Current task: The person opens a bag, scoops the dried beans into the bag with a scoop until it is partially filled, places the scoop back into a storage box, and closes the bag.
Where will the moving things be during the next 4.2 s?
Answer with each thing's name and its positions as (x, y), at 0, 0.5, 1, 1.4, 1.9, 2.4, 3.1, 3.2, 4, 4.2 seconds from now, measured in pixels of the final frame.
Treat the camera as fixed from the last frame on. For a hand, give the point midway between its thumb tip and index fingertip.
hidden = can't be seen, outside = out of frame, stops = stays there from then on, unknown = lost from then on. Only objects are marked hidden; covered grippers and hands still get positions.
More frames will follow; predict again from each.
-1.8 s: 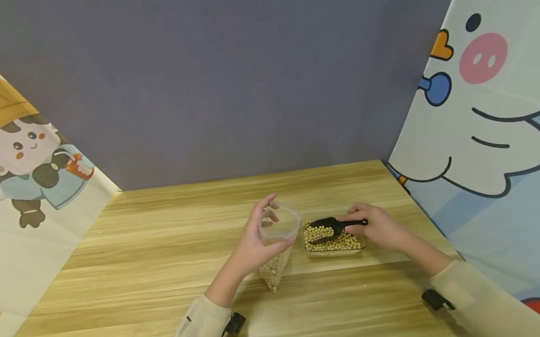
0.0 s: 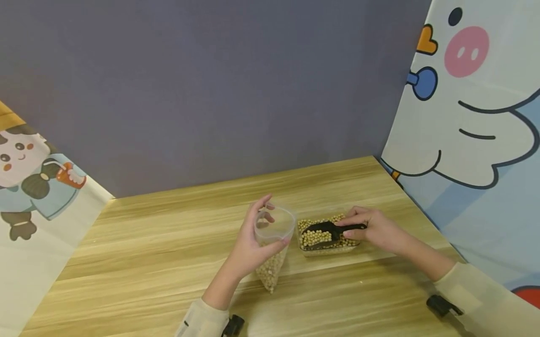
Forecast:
black plastic scoop: (328, 232) (333, 218) (307, 207) (303, 209) (346, 211) (333, 229) (322, 228) (322, 228) (326, 231) (328, 229)
left hand: (282, 219) (282, 219) (293, 219) (291, 219) stops
right hand: (343, 232) (350, 216) (323, 200) (317, 201) (361, 206) (346, 226) (336, 228) (336, 228) (340, 231) (343, 228)

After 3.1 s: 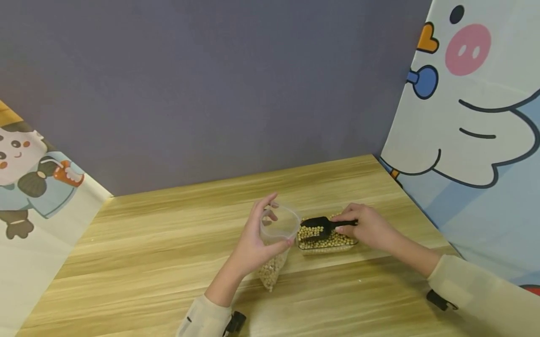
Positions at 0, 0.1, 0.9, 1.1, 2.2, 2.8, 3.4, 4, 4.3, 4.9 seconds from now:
black plastic scoop: (321, 227) (322, 227) (325, 230) (327, 228) (303, 207) (326, 184) (351, 203) (340, 211) (348, 212) (351, 225)
right hand: (336, 227) (336, 227) (340, 230) (343, 227) (323, 198) (346, 179) (363, 195) (348, 203) (354, 207) (356, 222)

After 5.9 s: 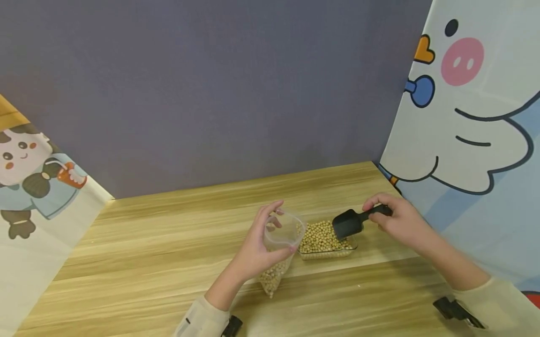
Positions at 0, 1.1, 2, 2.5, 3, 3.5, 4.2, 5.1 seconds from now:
clear plastic bag of beans: (279, 256) (280, 255) (269, 246) (258, 239) (245, 236) (245, 239) (247, 238) (253, 238)
black plastic scoop: (354, 221) (351, 229) (329, 238) (313, 232) (300, 222) (300, 221) (306, 215) (275, 190)
left hand: (292, 226) (292, 227) (274, 217) (259, 208) (245, 203) (245, 208) (249, 209) (263, 206)
right hand: (370, 214) (368, 218) (343, 240) (324, 237) (311, 225) (314, 223) (324, 211) (293, 180)

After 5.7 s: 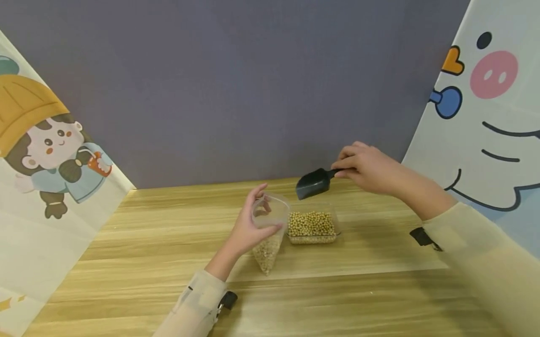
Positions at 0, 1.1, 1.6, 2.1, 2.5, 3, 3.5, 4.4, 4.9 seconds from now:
black plastic scoop: (317, 182) (326, 211) (320, 214) (314, 216) (311, 218) (317, 216) (324, 201) (299, 188) (293, 197)
right hand: (337, 177) (341, 207) (333, 212) (327, 215) (325, 217) (333, 215) (344, 200) (320, 181) (310, 189)

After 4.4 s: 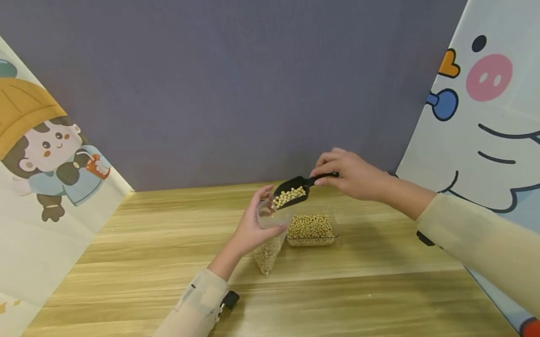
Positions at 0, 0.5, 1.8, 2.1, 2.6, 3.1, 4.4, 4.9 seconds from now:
black plastic scoop: (296, 190) (291, 199) (331, 216) (325, 221) (319, 224) (314, 228) (319, 198) (294, 190)
right hand: (317, 184) (307, 191) (344, 211) (339, 215) (333, 223) (326, 230) (339, 199) (315, 186)

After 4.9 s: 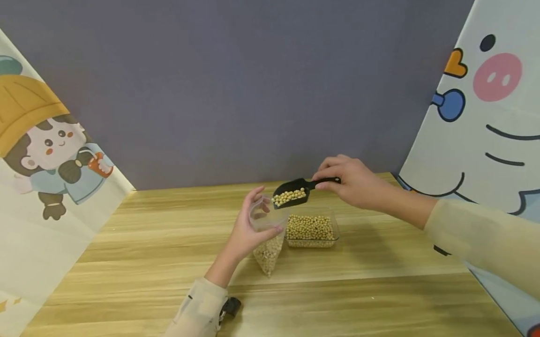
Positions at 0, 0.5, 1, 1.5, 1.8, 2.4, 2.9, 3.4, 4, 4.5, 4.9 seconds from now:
black plastic scoop: (296, 191) (290, 193) (298, 179) (337, 210) (336, 210) (325, 218) (328, 218) (331, 216) (316, 220) (327, 225) (327, 227)
right hand: (318, 187) (308, 188) (320, 176) (348, 200) (341, 200) (331, 208) (331, 205) (330, 206) (321, 209) (338, 220) (341, 226)

